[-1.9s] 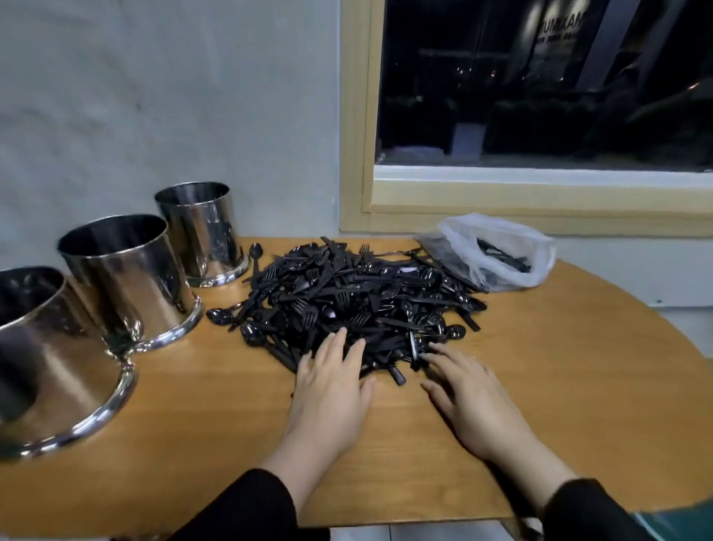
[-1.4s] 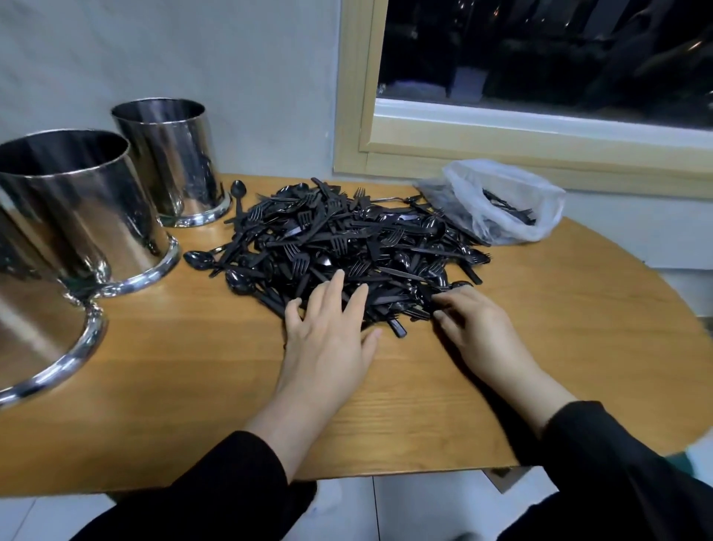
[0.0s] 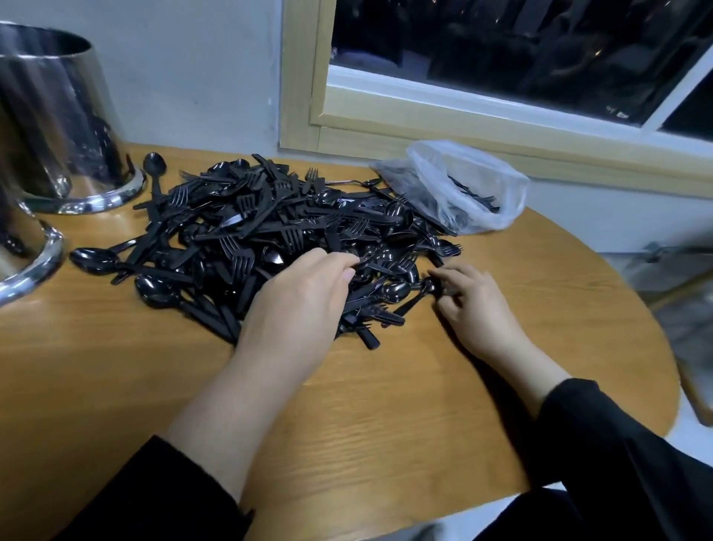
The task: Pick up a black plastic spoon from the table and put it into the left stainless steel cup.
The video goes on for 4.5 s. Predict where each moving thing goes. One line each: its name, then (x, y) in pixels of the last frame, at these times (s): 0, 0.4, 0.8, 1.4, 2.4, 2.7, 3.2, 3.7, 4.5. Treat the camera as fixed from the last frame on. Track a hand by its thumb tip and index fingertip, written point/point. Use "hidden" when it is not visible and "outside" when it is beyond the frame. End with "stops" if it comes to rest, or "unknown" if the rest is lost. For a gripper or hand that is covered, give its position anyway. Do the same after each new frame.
bunch of black plastic spoons: (373, 251) (370, 255) (376, 249) (373, 250) (324, 231) (329, 227) (308, 216) (308, 216) (293, 216)
black plastic spoon: (419, 294) (435, 290) (447, 252) (399, 228) hidden hidden hidden hidden hidden
black plastic spoon: hidden hidden hidden hidden (399, 315) (397, 268) hidden hidden hidden
black plastic spoon: hidden hidden hidden hidden hidden hidden hidden (340, 307) (331, 234)
left hand: (343, 266)/(353, 254) (340, 265)/(350, 255) (344, 263)/(363, 253) (354, 268)/(363, 255) (299, 252)/(311, 235) (304, 251)/(319, 239) (301, 244)/(314, 251) (298, 247)/(310, 240) (294, 240)/(318, 254)
right hand: (446, 302)/(432, 273) (442, 292)/(438, 282) (463, 251)/(453, 228) (416, 234)/(419, 230) (412, 280)/(407, 276) (440, 233)/(433, 229) (360, 243)/(372, 266) (346, 295)/(374, 310) (334, 272)/(336, 293)

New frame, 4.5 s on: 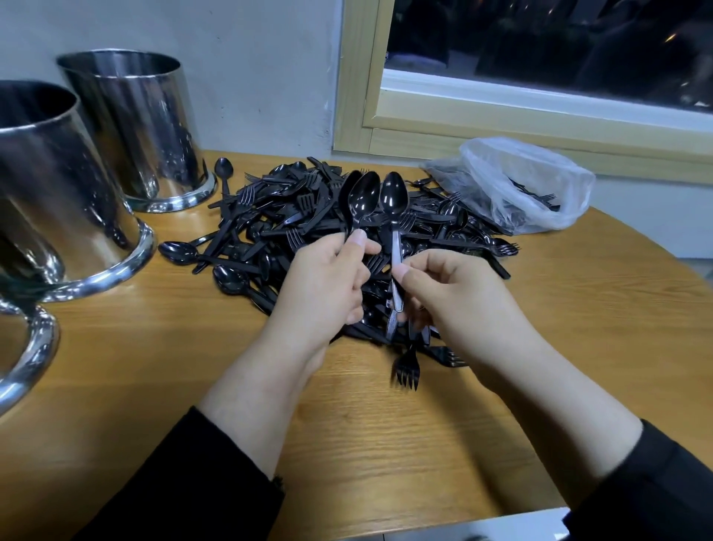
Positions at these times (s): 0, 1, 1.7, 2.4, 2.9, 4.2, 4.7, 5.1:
bunch of black plastic spoons: (356, 212) (352, 214) (360, 215) (356, 219) (360, 221) (350, 222) (346, 222) (355, 223)
black plastic spoon: hidden (400, 289) (446, 270) hidden hidden hidden hidden hidden
black plastic spoon: hidden hidden hidden hidden hidden hidden (439, 252) (386, 242)
left hand: (357, 234)/(378, 248) (376, 235)/(355, 269) (375, 238)/(378, 271) (379, 243)/(361, 280) (380, 242)/(371, 282) (380, 248)/(378, 275) (372, 243)/(379, 277) (384, 248)/(400, 261)
right hand: (395, 265)/(398, 285) (409, 261)/(424, 254) (447, 218)/(451, 236) (407, 273)/(417, 253) (430, 256)/(433, 270) (394, 254)/(407, 245) (444, 229)/(443, 249) (392, 218)/(406, 236)

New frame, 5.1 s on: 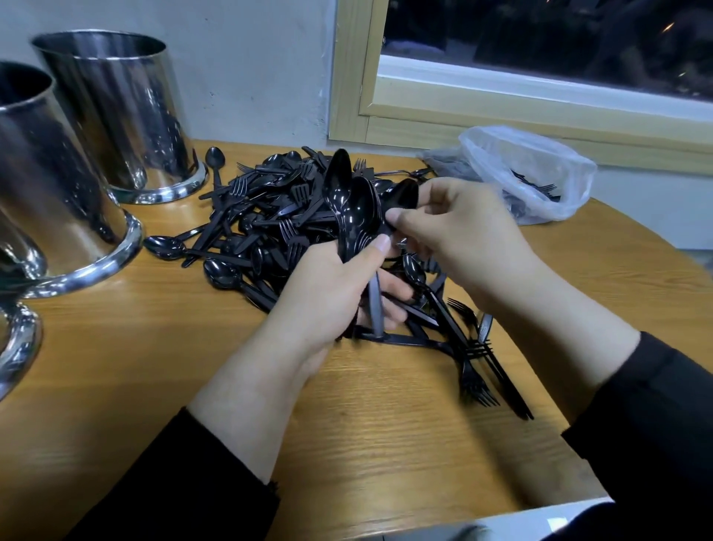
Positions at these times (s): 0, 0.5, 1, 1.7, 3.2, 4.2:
bunch of black plastic spoons: (352, 214) (340, 210) (343, 205) (339, 205) (386, 287) (375, 282)
black plastic spoon: (423, 284) (418, 283) (429, 285) (436, 230) hidden hidden
black plastic fork: (486, 326) (486, 326) (486, 326) (486, 326) (526, 291) (433, 339)
left hand: (383, 240)/(399, 253) (368, 228)/(361, 260) (366, 226)/(370, 255) (367, 219)/(371, 238) (437, 308)/(419, 354) (417, 305)/(432, 331)
right hand: (391, 209)/(406, 227) (398, 277)/(416, 257) (406, 261)/(418, 253) (455, 187)/(461, 200) (519, 303)/(513, 293) (475, 295)/(478, 305)

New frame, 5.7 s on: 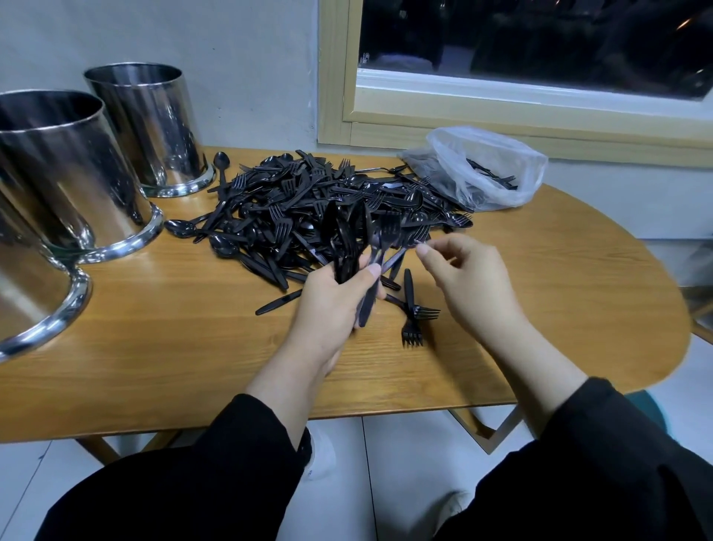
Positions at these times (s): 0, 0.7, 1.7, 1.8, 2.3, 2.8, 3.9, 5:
bunch of black plastic spoons: (345, 243) (339, 249) (337, 250) (338, 249) (322, 249) (244, 234) (216, 201) (238, 191)
bunch of black plastic forks: (377, 262) (369, 261) (365, 255) (364, 254) (360, 252) (284, 234) (256, 204) (270, 192)
black plastic fork: (410, 310) (426, 272) (381, 274) (377, 271) hidden hidden hidden hidden
black plastic fork: (405, 307) (405, 307) (405, 307) (405, 307) (405, 307) (401, 292) hidden hidden
left hand: (372, 266)/(381, 275) (365, 280)/(364, 292) (360, 273)/(370, 273) (359, 268)/(371, 277) (350, 269)/(355, 261) (281, 252)/(283, 240) (248, 225)/(253, 220) (259, 211)/(265, 214)
right hand: (419, 247)/(419, 259) (444, 294)/(435, 284) (406, 223)/(417, 235) (402, 222)/(415, 233) (415, 285)/(432, 290) (441, 275)/(434, 272) (356, 236)/(356, 225) (294, 199)/(317, 189)

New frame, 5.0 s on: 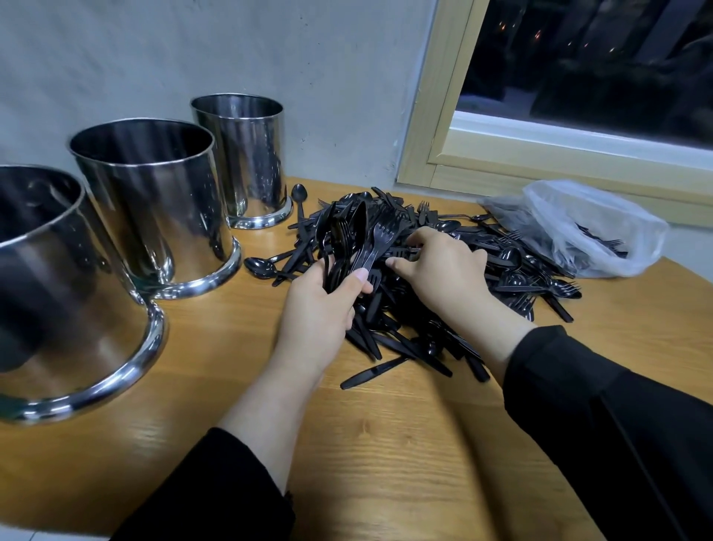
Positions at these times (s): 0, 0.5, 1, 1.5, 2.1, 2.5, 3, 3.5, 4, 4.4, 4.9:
bunch of black plastic spoons: (340, 243) (340, 243) (341, 242) (369, 255) (364, 256) (362, 254) (348, 249) (325, 242) (319, 222) outside outside
bunch of black plastic forks: (374, 248) (370, 248) (371, 248) (406, 265) (398, 265) (397, 263) (386, 263) (365, 256) (377, 240) (346, 53) (158, 65)
black plastic fork: (384, 284) (409, 234) (452, 245) (419, 255) hidden hidden hidden hidden hidden hidden hidden
black plastic fork: hidden hidden hidden hidden (436, 287) (450, 248) (399, 262) hidden hidden hidden hidden
left hand: (359, 267)/(366, 273) (357, 262)/(364, 271) (358, 266)/(362, 274) (389, 286)/(394, 288) (378, 286)/(382, 290) (377, 284)/(380, 294) (374, 277)/(378, 270) (358, 267)/(367, 266) (348, 244)/(371, 250) (155, 56)/(192, 90) outside
right hand: (388, 251)/(410, 240) (422, 232)/(417, 233) (500, 195)/(489, 214) (443, 224)/(446, 243) (454, 299)/(426, 273) (464, 256)/(456, 248) (418, 224)/(429, 232) (389, 211)/(398, 218) (368, 184)/(372, 212) outside/(356, 36) (127, 33)/(159, 60)

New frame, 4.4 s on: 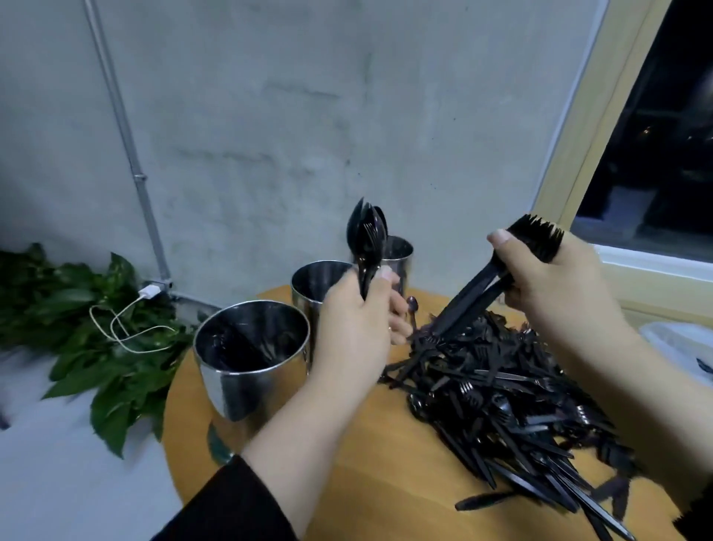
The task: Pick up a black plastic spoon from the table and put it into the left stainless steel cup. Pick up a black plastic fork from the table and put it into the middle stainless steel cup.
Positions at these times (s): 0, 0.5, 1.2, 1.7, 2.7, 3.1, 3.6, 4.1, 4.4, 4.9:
bunch of black plastic spoons: (368, 245) (264, 226) (349, 234) (419, 273) (382, 242) hidden hidden hidden hidden hidden
bunch of black plastic forks: (496, 276) (351, 240) hidden hidden hidden hidden hidden hidden hidden hidden
left hand: (382, 272)/(397, 289) (287, 236)/(286, 253) (373, 263)/(369, 279) (427, 305)/(421, 305) (363, 248)/(367, 240) (409, 242)/(415, 240) (469, 424)/(434, 384) (489, 429)/(465, 392) (488, 436)/(475, 413) (493, 444)/(480, 422)
right hand: (496, 227)/(502, 263) (339, 225)/(352, 237) (363, 196)/(356, 226) (403, 260)/(412, 260) (378, 218)/(396, 200) (461, 295)/(458, 294) (536, 497)/(532, 460) (565, 501)/(554, 456) (550, 511)/(541, 470) (568, 503)/(554, 478)

